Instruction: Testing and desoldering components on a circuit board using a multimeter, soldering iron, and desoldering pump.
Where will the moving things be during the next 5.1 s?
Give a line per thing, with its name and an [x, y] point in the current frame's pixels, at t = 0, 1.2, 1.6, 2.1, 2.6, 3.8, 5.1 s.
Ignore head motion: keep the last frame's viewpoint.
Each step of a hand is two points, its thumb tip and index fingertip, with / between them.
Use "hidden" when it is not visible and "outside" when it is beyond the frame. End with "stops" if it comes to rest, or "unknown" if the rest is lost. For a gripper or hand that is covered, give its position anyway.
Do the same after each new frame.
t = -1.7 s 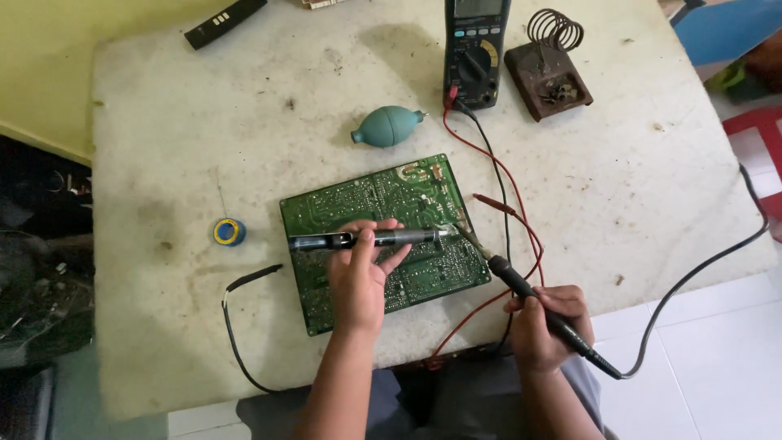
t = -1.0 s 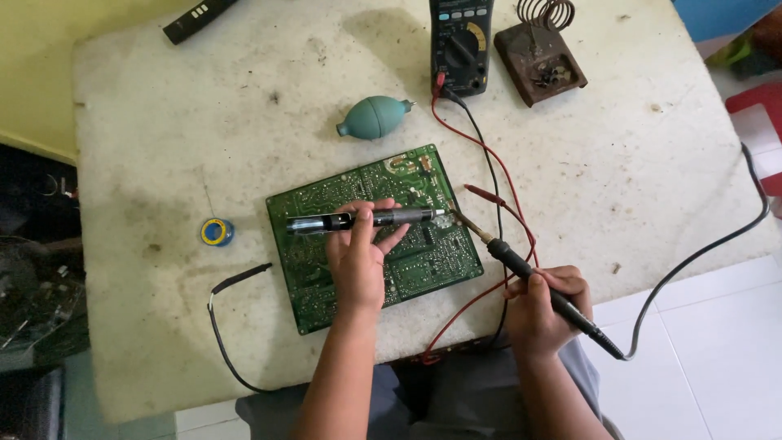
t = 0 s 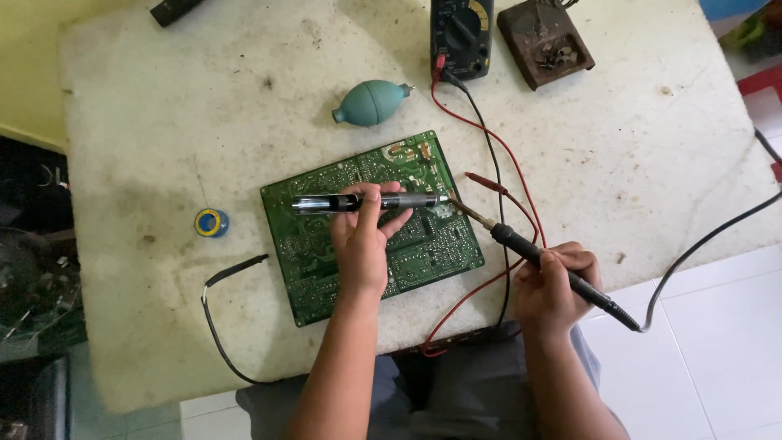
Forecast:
black desoldering pump: [369, 202] [326, 320] [347, 397] [368, 371] [347, 353] [337, 243] [311, 281]
left hand: [373, 190]/[377, 189] [339, 324]/[354, 328] outside/[369, 394] [365, 387]/[385, 369] [374, 349]/[372, 344] [354, 241]/[351, 233] [347, 282]/[340, 281]
right hand: [543, 257]/[557, 267] [553, 269]/[558, 277] [550, 267]/[557, 277] [549, 267]/[557, 276] [557, 278]/[553, 263] [525, 264]/[545, 263] [531, 268]/[550, 263]

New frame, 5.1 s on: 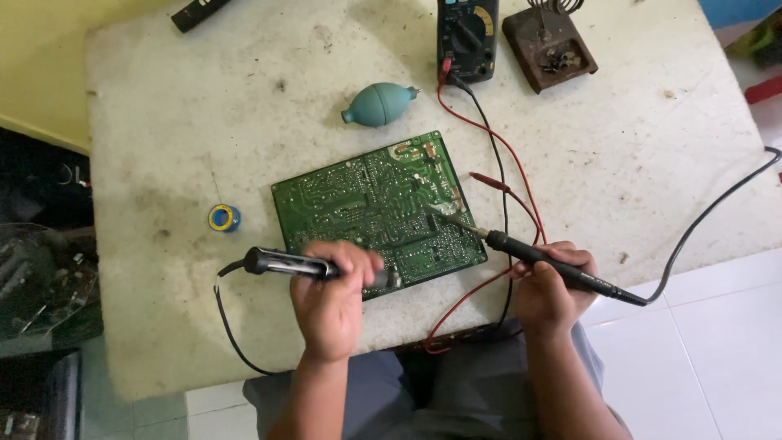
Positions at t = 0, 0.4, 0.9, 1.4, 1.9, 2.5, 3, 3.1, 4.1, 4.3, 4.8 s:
black desoldering pump: [320, 268] [342, 370] [344, 347] [326, 329] [321, 333] [325, 278] [367, 234] [369, 233] [343, 321] [341, 335] [357, 336]
soldering iron: [544, 262] [544, 260] [545, 260] [540, 255] [489, 323] [535, 288] [535, 290] [535, 291] [544, 288] stops
left hand: [354, 269]/[347, 268] [316, 410]/[361, 370] [318, 370]/[353, 331] [340, 331]/[345, 321] [345, 336]/[338, 320] [335, 281]/[334, 268] [383, 233]/[375, 225] [387, 231]/[378, 224] [347, 352]/[368, 335] [311, 372]/[362, 350] [356, 354]/[378, 341]
right hand: [534, 264]/[552, 258] [537, 266]/[550, 263] [542, 265]/[553, 262] [534, 263]/[547, 256] [476, 326]/[504, 327] [522, 275]/[533, 281] [520, 278]/[535, 284] [520, 279]/[535, 283] [530, 277]/[539, 279] stops

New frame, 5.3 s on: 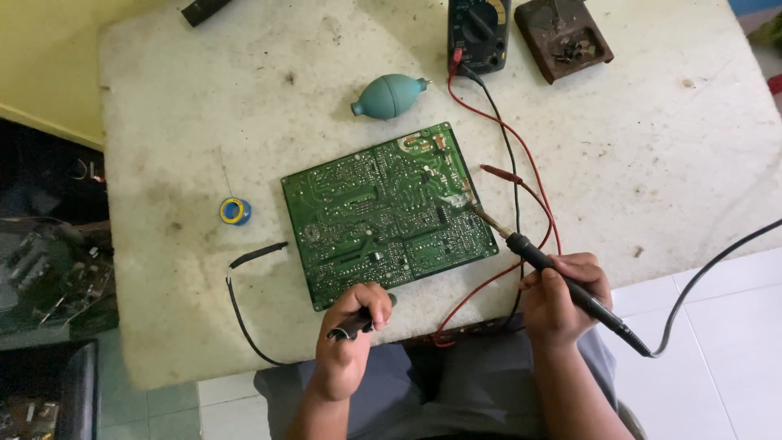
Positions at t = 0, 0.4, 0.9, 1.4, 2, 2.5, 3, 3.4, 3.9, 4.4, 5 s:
black desoldering pump: [357, 321] [345, 321] [362, 325] [351, 314] [321, 292] [379, 216] [387, 209] [374, 214] [349, 328] [362, 335] [409, 347]
left hand: [347, 343]/[377, 326] [303, 345]/[364, 336] [361, 328]/[380, 334] [369, 322]/[376, 312] [312, 294]/[303, 286] [392, 214]/[368, 210] [401, 208]/[378, 205] [393, 211]/[369, 208] [352, 356]/[370, 333] [350, 360]/[395, 340] [415, 359]/[401, 327]

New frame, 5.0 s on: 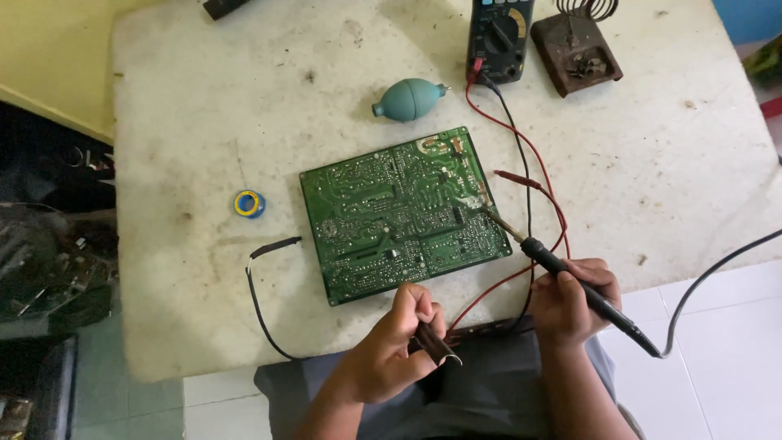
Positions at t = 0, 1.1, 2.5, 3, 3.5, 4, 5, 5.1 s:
black desoldering pump: [433, 343] [389, 338] [415, 174] [420, 177] [386, 272] [377, 324] [401, 332] [397, 333]
left hand: [438, 355]/[425, 324] [401, 337]/[386, 323] [428, 166]/[421, 165] [437, 174]/[434, 170] [393, 291]/[415, 287] [371, 336]/[401, 334] [405, 333]/[401, 319] [404, 332]/[396, 320]
right hand: [564, 275]/[567, 276] [563, 275]/[565, 277] [553, 257]/[566, 266] [554, 258]/[567, 268] [563, 264]/[566, 270] stops

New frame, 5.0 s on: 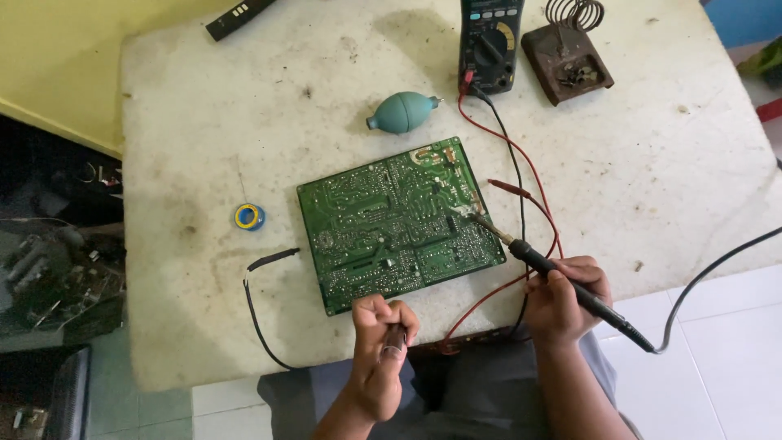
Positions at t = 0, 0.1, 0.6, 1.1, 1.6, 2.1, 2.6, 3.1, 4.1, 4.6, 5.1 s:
black desoldering pump: [393, 340] [390, 341] [378, 332] [346, 321] [368, 233] [389, 219] [392, 213] [298, 352] [212, 302] [190, 298] [192, 282]
soldering iron: [562, 282] [561, 283] [562, 280] [559, 262] [564, 264] [567, 265] [566, 265] [583, 274] [684, 65] [631, 29] [615, 43]
left hand: [397, 341]/[393, 327] [397, 340]/[388, 328] [399, 333]/[393, 322] [364, 323]/[356, 313] [374, 227]/[362, 225] [397, 213]/[384, 211] [403, 207]/[393, 205] [305, 359]/[280, 352] [192, 302]/[203, 302] [175, 295]/[172, 294] [177, 276]/[176, 277]
right hand: [555, 274]/[557, 277] [554, 274]/[558, 277] [553, 274]/[559, 275] [543, 262]/[558, 257] [542, 258]/[563, 261] [540, 257]/[562, 260] [541, 256]/[563, 260] [589, 278]/[586, 273] [663, 50]/[680, 51] [610, 15]/[635, 19] [591, 46]/[621, 33]

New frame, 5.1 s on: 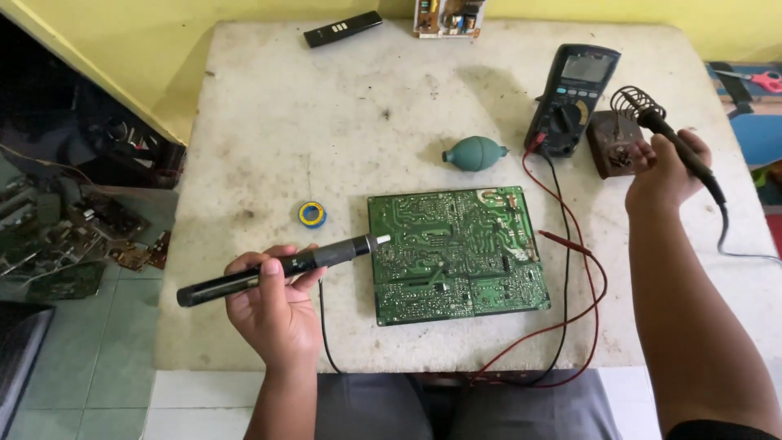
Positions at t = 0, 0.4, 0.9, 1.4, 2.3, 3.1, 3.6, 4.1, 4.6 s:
black desoldering pump: [282, 269] [344, 229] [364, 148] [368, 172] [368, 181] stops
blue and yellow solder spool: [312, 215] [312, 215] [312, 215] [312, 215] [312, 212] [217, 266] [428, 330] [472, 306] [487, 305]
red multimeter probe: [563, 241] [563, 241] [563, 241] [563, 241] [563, 241] [563, 241] [563, 237] [625, 309] [602, 312]
left hand: [272, 260]/[267, 261] [331, 220]/[323, 216] [368, 134]/[341, 145] [368, 166]/[318, 171] [323, 227]/[312, 214] [188, 267]/[206, 266] [419, 332]/[428, 324] [496, 304]/[477, 298] [507, 301]/[503, 286]
right hand: [652, 140]/[681, 136] [646, 185]/[673, 179] [647, 207]/[664, 204] [641, 209]/[655, 203] [642, 279]/[655, 281] [557, 288]/[565, 261] [566, 232]/[558, 234] [603, 290]/[616, 301] [582, 301]/[594, 312]

